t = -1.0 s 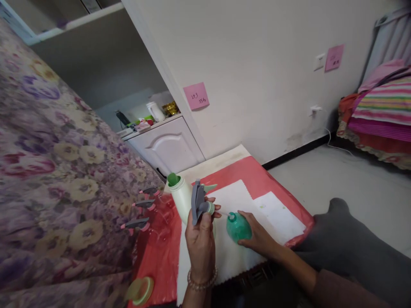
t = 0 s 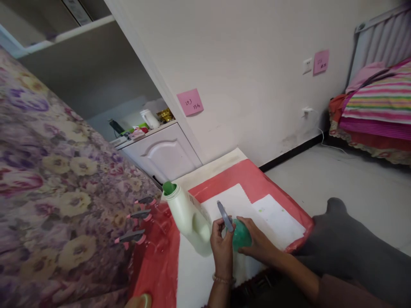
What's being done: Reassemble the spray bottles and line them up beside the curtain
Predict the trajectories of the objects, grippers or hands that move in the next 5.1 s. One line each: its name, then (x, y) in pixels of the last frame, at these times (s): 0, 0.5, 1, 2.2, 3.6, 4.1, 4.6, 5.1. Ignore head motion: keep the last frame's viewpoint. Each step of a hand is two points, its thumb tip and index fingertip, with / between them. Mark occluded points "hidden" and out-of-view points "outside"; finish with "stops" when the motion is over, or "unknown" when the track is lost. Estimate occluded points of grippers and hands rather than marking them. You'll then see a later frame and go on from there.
left hand: (233, 223)/(229, 222) (233, 227)/(230, 222) (226, 230)/(224, 222) (230, 223)/(228, 225) stops
right hand: (242, 250)/(236, 219) (233, 229)/(226, 217) (230, 229)/(225, 227) (229, 231)/(228, 228) (228, 229)/(230, 219) stops

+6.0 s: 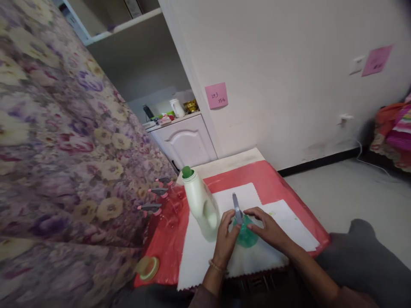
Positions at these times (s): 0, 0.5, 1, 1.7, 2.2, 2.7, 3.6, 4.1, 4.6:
gray trigger spray head: (238, 210) (244, 215) (226, 241) (146, 236) (149, 231) stops
green translucent spray bottle body: (245, 233) (249, 238) (236, 268) (169, 248) (168, 245) stops
left hand: (239, 223)/(240, 213) (248, 230)/(246, 218) (233, 258)/(229, 246) (156, 240)/(152, 238) (157, 237)/(152, 234) (154, 249)/(147, 244) (207, 254)/(206, 245) (206, 257)/(208, 251) (205, 256)/(207, 250)
right hand: (248, 225)/(243, 214) (251, 230)/(247, 220) (254, 229)/(252, 222) (256, 230)/(253, 225) (253, 231)/(251, 227) (253, 231)/(251, 227) (242, 255)/(237, 250) (215, 244)/(211, 229) (194, 229)/(193, 223)

